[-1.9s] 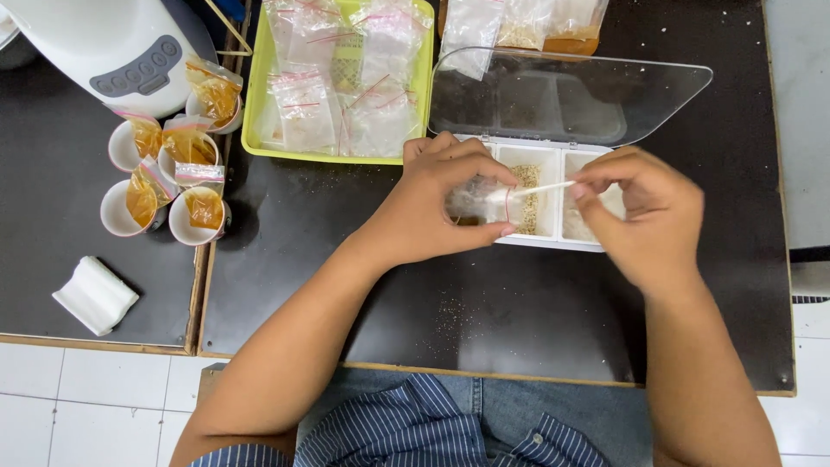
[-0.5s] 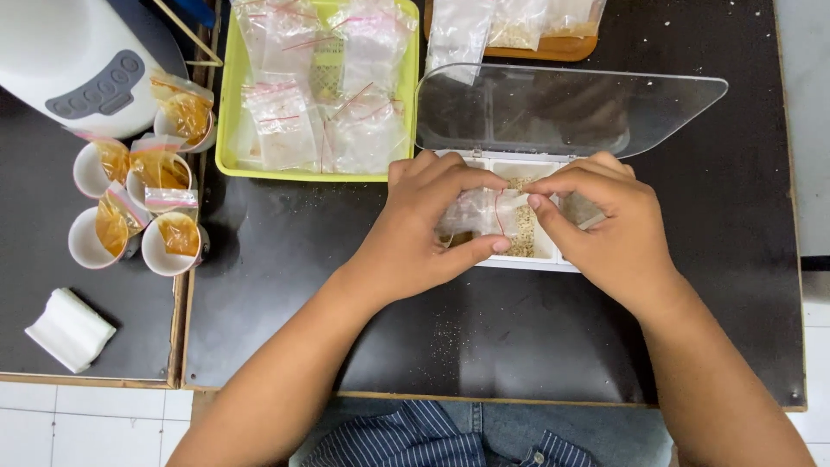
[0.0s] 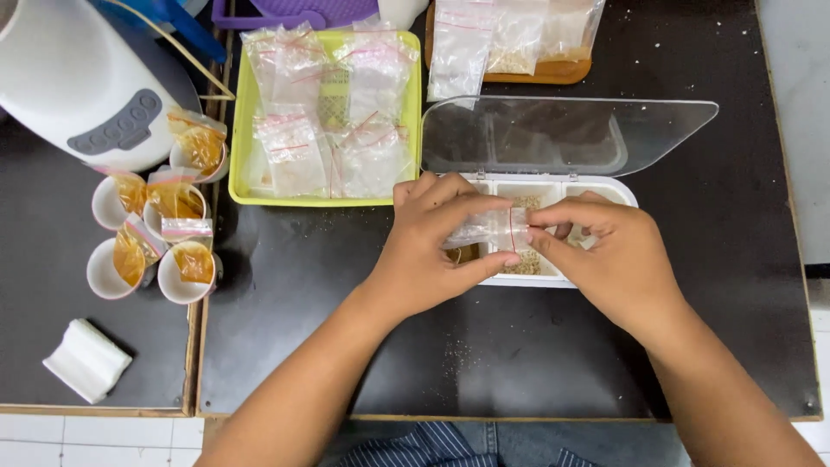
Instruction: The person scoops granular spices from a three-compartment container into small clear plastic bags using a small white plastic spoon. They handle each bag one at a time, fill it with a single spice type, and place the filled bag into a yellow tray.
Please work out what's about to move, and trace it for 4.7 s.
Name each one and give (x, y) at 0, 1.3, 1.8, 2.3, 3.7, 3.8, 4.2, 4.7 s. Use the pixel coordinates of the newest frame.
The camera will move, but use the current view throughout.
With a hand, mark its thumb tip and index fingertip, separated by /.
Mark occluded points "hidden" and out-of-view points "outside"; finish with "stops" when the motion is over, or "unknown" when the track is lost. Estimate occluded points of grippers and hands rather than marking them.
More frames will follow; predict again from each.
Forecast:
small clear zip bag with red seal: (486, 230) (487, 221) (490, 235) (476, 231) (531, 215) (527, 232) (492, 306) (494, 306)
small white plastic spoon: (516, 230) (562, 217) (521, 235) (504, 230) (538, 214) (536, 229) (505, 302) (509, 303)
left hand: (520, 261)/(515, 206) (519, 262)/(508, 200) (523, 270)/(515, 209) (511, 255)/(503, 204) (502, 255)/(494, 213) (497, 263)/(502, 220) (464, 304)/(527, 295) (480, 319)/(526, 297)
right hand: (530, 231)/(527, 220) (609, 208)/(603, 222) (559, 233)/(556, 227) (532, 240)/(532, 239) (593, 204)/(597, 208) (581, 221)/(583, 224) (551, 302)/(531, 301) (543, 312)/(517, 306)

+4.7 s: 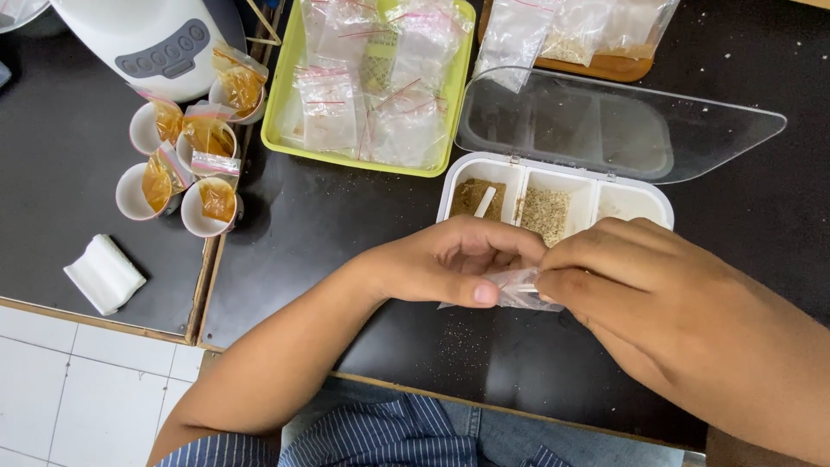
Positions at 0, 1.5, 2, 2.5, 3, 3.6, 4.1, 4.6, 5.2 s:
small clear zip bag with red seal: (511, 289) (454, 283) (466, 219) (455, 207) (463, 201) (472, 216) (468, 216) (472, 223) (470, 228)
small white plastic spoon: (527, 289) (538, 264) (536, 209) (520, 251) (543, 224) (564, 216) (558, 220) (573, 210) (571, 212)
left hand: (495, 297)/(545, 287) (462, 308)/(481, 293) (463, 240)/(497, 206) (469, 223)/(497, 195) (492, 228)/(501, 174) (498, 253)/(511, 193) (491, 248)/(500, 185) (492, 254)/(498, 197) (490, 256)/(499, 202)
right hand: (560, 305)/(534, 294) (571, 266)/(583, 274) (555, 219)/(577, 227) (542, 242)/(551, 264) (574, 207)/(569, 231) (608, 205)/(602, 220) (606, 211)/(598, 218) (623, 207)/(617, 211) (618, 208)/(614, 212)

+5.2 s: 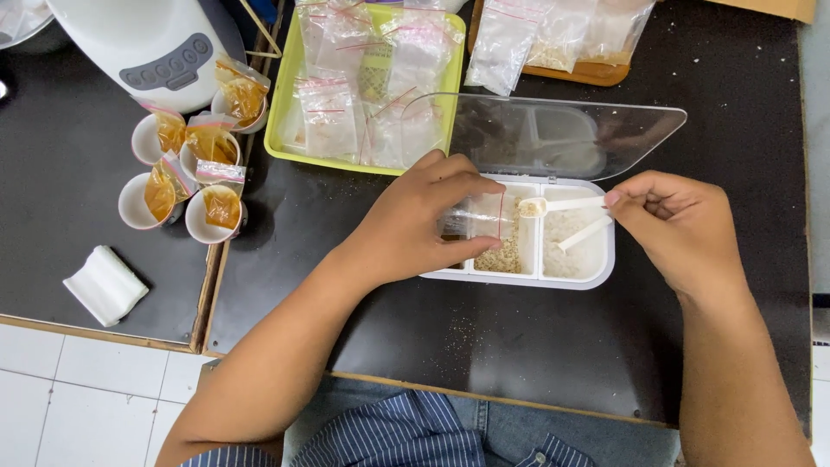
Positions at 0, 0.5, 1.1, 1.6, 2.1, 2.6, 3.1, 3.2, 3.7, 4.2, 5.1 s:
small clear zip bag with red seal: (477, 218) (478, 214) (479, 214) (478, 216) (486, 230) (487, 227) (442, 172) (444, 175) (440, 162) (447, 165) (451, 164)
small white plastic spoon: (567, 204) (564, 212) (575, 210) (577, 209) (534, 233) (561, 223) (513, 215) (506, 214) (505, 213) (489, 218) (519, 216)
left hand: (497, 244)/(504, 192) (497, 245)/(504, 188) (496, 242)/(503, 186) (495, 242)/(502, 187) (505, 261)/(517, 201) (503, 258)/(511, 199) (413, 163)/(482, 160) (415, 158)/(487, 160) (408, 151)/(472, 158) (416, 154)/(489, 157) (421, 156)/(488, 158)
right hand: (610, 198)/(607, 201) (613, 204)/(606, 208) (623, 207)/(615, 212) (630, 216)/(617, 213) (577, 239)/(575, 243) (613, 225)/(615, 231) (530, 222)/(534, 221) (520, 224)/(517, 224) (519, 222)/(514, 224) (508, 232)/(493, 225) (530, 219)/(519, 223)

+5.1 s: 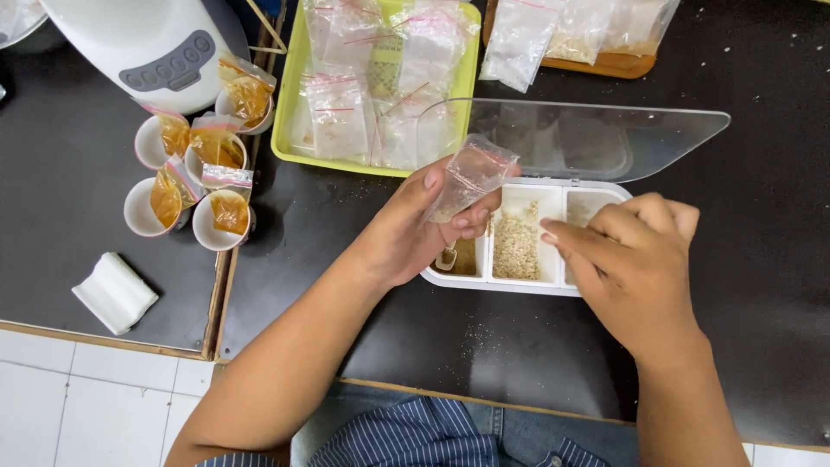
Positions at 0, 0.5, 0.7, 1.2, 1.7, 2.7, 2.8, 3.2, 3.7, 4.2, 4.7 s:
small white plastic spoon: (539, 227) (530, 217) (510, 226) (539, 240) (522, 251) (534, 223) (525, 231) (535, 230) (546, 209) (533, 230) (594, 211)
left hand: (440, 172)/(510, 169) (441, 170)/(503, 172) (443, 171)/(505, 171) (438, 170)/(497, 171) (440, 170)/(501, 170) (439, 170)/(507, 167) (440, 172)/(509, 169) (438, 170)/(508, 168) (434, 176)/(504, 169) (418, 176)/(496, 159) (452, 201)/(489, 158)
right hand: (551, 230)/(540, 235) (539, 224)/(535, 228) (535, 240)/(521, 240) (557, 237)/(554, 250) (544, 251)/(541, 257) (556, 231)/(550, 237) (549, 235)/(542, 242) (557, 232)/(552, 239) (575, 224)/(562, 219) (558, 235)/(566, 245) (642, 207)/(648, 221)

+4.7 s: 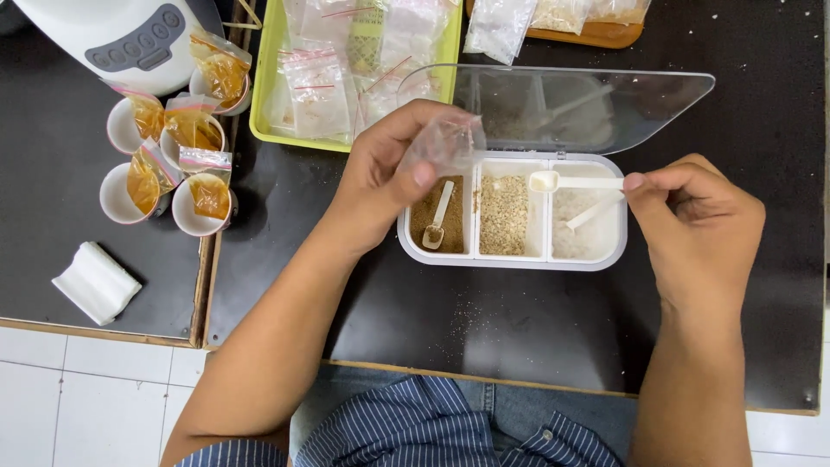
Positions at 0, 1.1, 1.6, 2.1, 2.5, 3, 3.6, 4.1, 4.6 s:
small clear zip bag with red seal: (444, 147) (488, 215) (465, 191) (414, 142) (429, 149) (445, 173) (527, 256) (529, 262) (517, 248)
small white plastic spoon: (581, 183) (533, 218) (592, 185) (535, 206) (547, 203) (571, 189) (622, 189) (584, 225) (629, 177)
left hand: (431, 170)/(470, 127) (519, 249)/(518, 183) (494, 220)/(497, 159) (372, 113)/(457, 104) (388, 121)/(480, 123) (410, 130)/(496, 152) (511, 210)/(585, 258) (517, 217)/(589, 264) (480, 212)/(567, 242)
right hand: (629, 178)/(634, 191) (574, 225)/(578, 222) (635, 193)/(645, 203) (562, 196)/(570, 210) (587, 190)/(590, 202) (618, 173)/(620, 188) (678, 181)/(677, 192) (641, 210)/(639, 208) (679, 169)/(679, 184)

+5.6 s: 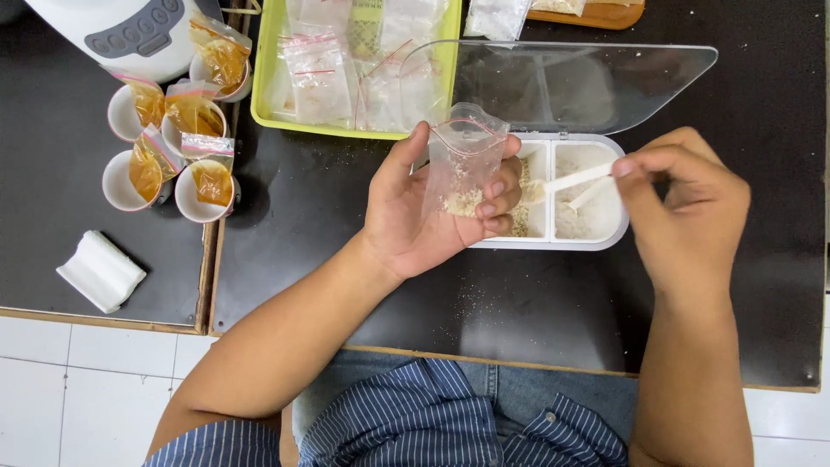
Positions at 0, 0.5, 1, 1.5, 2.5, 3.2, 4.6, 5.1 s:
small clear zip bag with red seal: (463, 163) (463, 163) (528, 236) (537, 249) (579, 308) (579, 306) (547, 267) (538, 255)
small white plastic spoon: (571, 180) (585, 164) (605, 157) (602, 199) (517, 200) (571, 171) (641, 180) (623, 199)
left hand: (423, 125)/(517, 150) (423, 124)/(513, 148) (501, 194)/(582, 238) (522, 206)/(597, 250) (567, 290)/(615, 327) (568, 288)/(619, 323) (527, 229)/(603, 272) (524, 220)/(598, 257)
right hand: (620, 158)/(617, 169) (634, 144)/(631, 159) (661, 141)/(660, 156) (665, 184)/(659, 184) (543, 193)/(544, 198) (620, 155)/(615, 160) (698, 163)/(691, 176) (693, 180)/(685, 184)

